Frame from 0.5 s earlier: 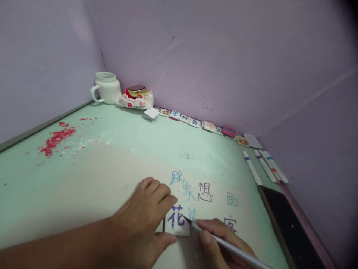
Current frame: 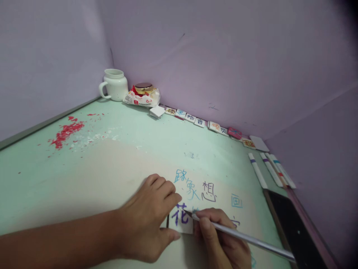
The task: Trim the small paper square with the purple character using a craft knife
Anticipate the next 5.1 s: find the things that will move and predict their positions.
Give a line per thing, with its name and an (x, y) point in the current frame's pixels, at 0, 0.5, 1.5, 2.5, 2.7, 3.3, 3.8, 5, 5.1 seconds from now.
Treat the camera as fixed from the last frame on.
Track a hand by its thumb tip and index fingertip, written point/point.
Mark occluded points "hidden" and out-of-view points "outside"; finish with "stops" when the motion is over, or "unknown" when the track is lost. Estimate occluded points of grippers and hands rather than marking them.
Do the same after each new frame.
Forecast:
silver craft knife: (241, 235) (234, 232) (228, 216) (230, 219) (230, 219) (233, 220) (227, 214) (230, 215) (229, 216)
right hand: (201, 216)/(195, 223) (202, 216)/(195, 227) (199, 207)/(196, 217) (199, 209)/(195, 218) (199, 208)/(196, 220) (200, 208)/(196, 217) (197, 204)/(196, 218) stops

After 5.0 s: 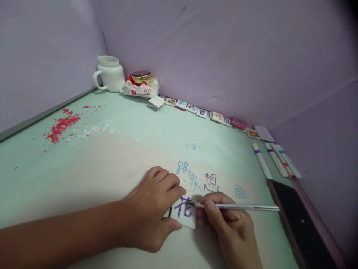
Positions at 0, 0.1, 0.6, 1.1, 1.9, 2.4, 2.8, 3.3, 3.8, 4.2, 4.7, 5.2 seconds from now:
white paper square with purple character: (183, 209) (183, 209) (183, 206) (184, 203) (181, 207) (179, 209) (178, 215) (178, 218) stops
silver craft knife: (233, 206) (233, 207) (242, 211) (252, 249) outside (226, 229) (219, 225) (217, 231) (211, 227) (210, 212) (216, 232) (210, 222)
left hand: (174, 221)/(184, 204) (174, 221)/(184, 204) (176, 220)/(183, 200) (184, 231)/(185, 190) (178, 224)/(183, 194) (176, 222)/(190, 197) (175, 228)/(187, 198) (174, 226)/(185, 205) (175, 225)/(185, 208) stops
right hand: (202, 197)/(200, 211) (202, 197)/(199, 211) (208, 199)/(202, 211) (210, 220)/(206, 216) (247, 241)/(222, 218) (222, 224)/(213, 220) (221, 228)/(212, 216) (217, 231)/(205, 219) (213, 227)/(201, 218) (216, 214)/(205, 211) (212, 227)/(203, 220) (212, 217)/(203, 218)

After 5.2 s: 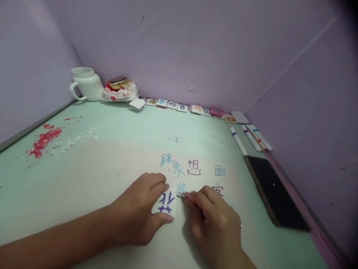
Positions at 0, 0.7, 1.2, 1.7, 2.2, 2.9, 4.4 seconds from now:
silver craft knife: (193, 201) (201, 210) (195, 202) (203, 200) (202, 209) (198, 203) (199, 198)
left hand: (163, 210)/(169, 194) (161, 210)/(170, 194) (161, 210)/(172, 193) (159, 213)/(173, 191) (165, 214)/(175, 191) (166, 213)/(179, 193) (167, 210)/(176, 193)
right hand: (194, 196)/(188, 199) (193, 203)/(187, 200) (194, 197)/(186, 198) (197, 196)/(192, 193) (195, 202)/(188, 201) (196, 196)/(189, 201) (197, 188)/(192, 190)

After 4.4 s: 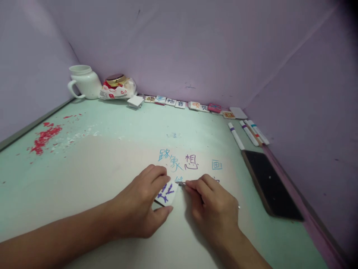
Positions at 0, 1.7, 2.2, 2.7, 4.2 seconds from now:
silver craft knife: (196, 191) hidden hidden (205, 198) (205, 198)
left hand: (165, 202)/(173, 186) (156, 207)/(164, 192) (160, 208)/(166, 194) stops

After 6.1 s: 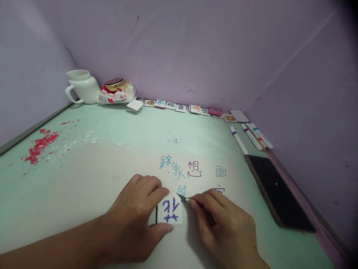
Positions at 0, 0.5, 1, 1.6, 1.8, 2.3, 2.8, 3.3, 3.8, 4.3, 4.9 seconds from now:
left hand: (160, 217)/(168, 200) (163, 216)/(168, 202) (162, 216)/(168, 200) (164, 216)/(171, 198) (165, 216)/(172, 197) (164, 217)/(173, 199) (164, 217)/(172, 200) (161, 216)/(176, 196) stops
right hand: (196, 203)/(192, 203) (194, 199)/(194, 209) (194, 201)/(194, 209) (194, 202)/(197, 212) (194, 203)/(196, 211) (196, 206)/(200, 216) (198, 199)/(193, 203) (198, 200)/(193, 205) (198, 200)/(194, 204) (196, 199)/(192, 204) (196, 202)/(195, 209)

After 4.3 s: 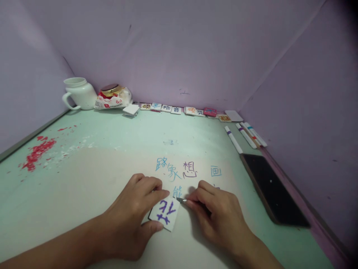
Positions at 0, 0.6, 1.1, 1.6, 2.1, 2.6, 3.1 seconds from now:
right hand: (191, 199)/(188, 205) (191, 202)/(191, 210) (191, 200)/(188, 207) (191, 202)/(190, 210) (190, 202)/(191, 212) stops

